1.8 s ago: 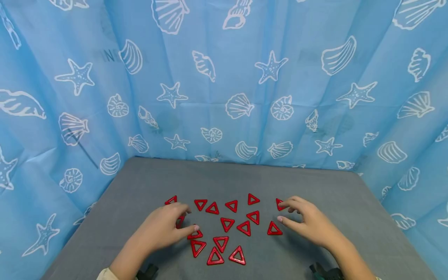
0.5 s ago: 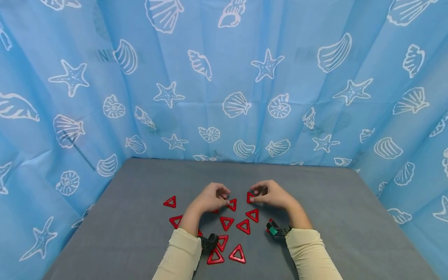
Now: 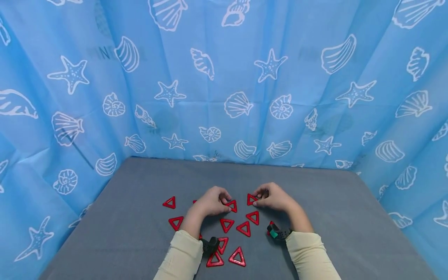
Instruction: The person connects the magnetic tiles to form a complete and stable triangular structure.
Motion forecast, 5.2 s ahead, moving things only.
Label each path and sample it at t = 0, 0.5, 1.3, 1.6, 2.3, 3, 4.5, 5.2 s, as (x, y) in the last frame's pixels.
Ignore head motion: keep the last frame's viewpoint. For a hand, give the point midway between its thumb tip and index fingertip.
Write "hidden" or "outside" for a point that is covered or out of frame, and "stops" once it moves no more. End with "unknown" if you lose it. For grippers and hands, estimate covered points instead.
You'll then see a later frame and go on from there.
red and yellow triangular magnetic tile: (252, 200) (247, 202) (242, 205) (241, 202) stops
red and yellow triangular magnetic tile: (211, 210) (211, 210) (211, 210) (211, 210) (211, 210) (210, 210) (212, 202) (218, 197)
left hand: (235, 206) (237, 205) (237, 206) (237, 205) (226, 194) (217, 204) (215, 196) (222, 193)
right hand: (258, 200) (253, 202) (249, 205) (247, 203) (244, 201) stops

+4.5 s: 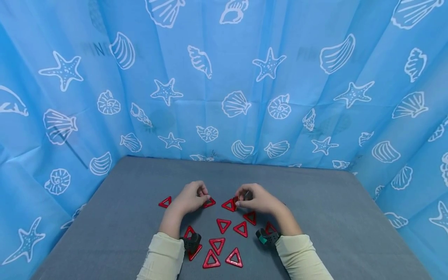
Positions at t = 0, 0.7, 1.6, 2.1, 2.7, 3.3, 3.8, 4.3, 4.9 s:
red and yellow triangular magnetic tile: (209, 202) (215, 197) (224, 200) (227, 202) stops
red and yellow triangular magnetic tile: hidden hidden hidden hidden hidden (197, 205) (197, 205) (205, 207) (209, 206)
left hand: (213, 197) (219, 193) (227, 198) (231, 202) (219, 196) (200, 201) (200, 208) (208, 208) (214, 205)

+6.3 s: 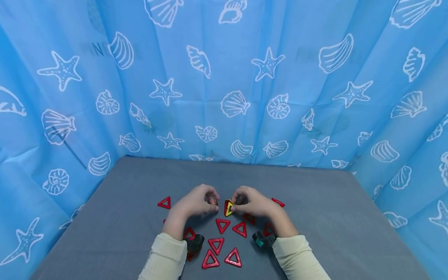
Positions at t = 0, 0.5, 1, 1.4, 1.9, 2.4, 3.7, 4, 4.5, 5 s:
red and yellow triangular magnetic tile: (227, 208) (227, 208) (229, 210) (229, 210) (229, 208) (224, 200) stops
red and yellow triangular magnetic tile: (230, 208) (230, 208) (230, 207) (230, 207) (230, 206) (224, 198) stops
red and yellow triangular magnetic tile: (227, 204) (228, 204) (229, 204) (230, 204) (230, 204) (224, 195) stops
red and yellow triangular magnetic tile: (216, 204) (220, 205) (225, 206) (226, 206) (226, 205) (221, 197) stops
left hand: (223, 205) (227, 205) (229, 205) (231, 206) (231, 205) (226, 197) (228, 195) (233, 198) (241, 211) (246, 226)
right hand: (237, 207) (237, 207) (237, 207) (236, 207) (238, 206) (236, 203) (242, 200) (245, 200) (250, 210) (255, 217)

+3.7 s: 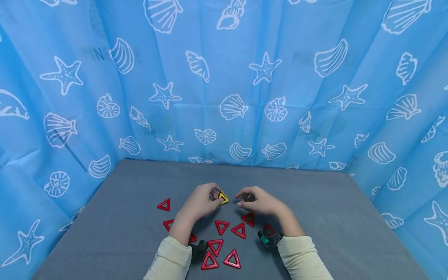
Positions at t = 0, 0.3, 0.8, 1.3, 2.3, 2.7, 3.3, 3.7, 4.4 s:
left hand: (227, 197) (232, 200) (239, 213) (244, 227) (241, 233) (240, 232) (240, 231) (240, 231) (232, 222)
right hand: (241, 202) (243, 202) (249, 211) (254, 218) (255, 223) (256, 223) (253, 225) stops

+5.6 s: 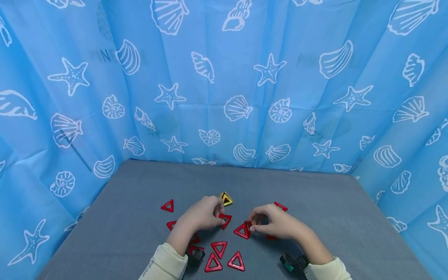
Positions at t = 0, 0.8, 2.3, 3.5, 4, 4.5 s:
red and yellow triangular magnetic tile: (225, 221) (236, 224) (239, 228) (238, 230) stops
left hand: (228, 221) (240, 224) (243, 232) (244, 232) (241, 232) (240, 232)
right hand: (253, 227) (252, 227) (248, 227) (277, 208) (279, 208) (280, 210)

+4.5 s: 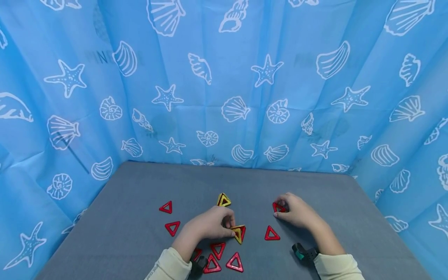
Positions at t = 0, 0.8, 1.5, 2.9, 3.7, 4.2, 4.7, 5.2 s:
red and yellow triangular magnetic tile: (279, 207) (272, 209) (258, 214) (246, 227) stops
right hand: (279, 210) (274, 211) (257, 217) (249, 223) stops

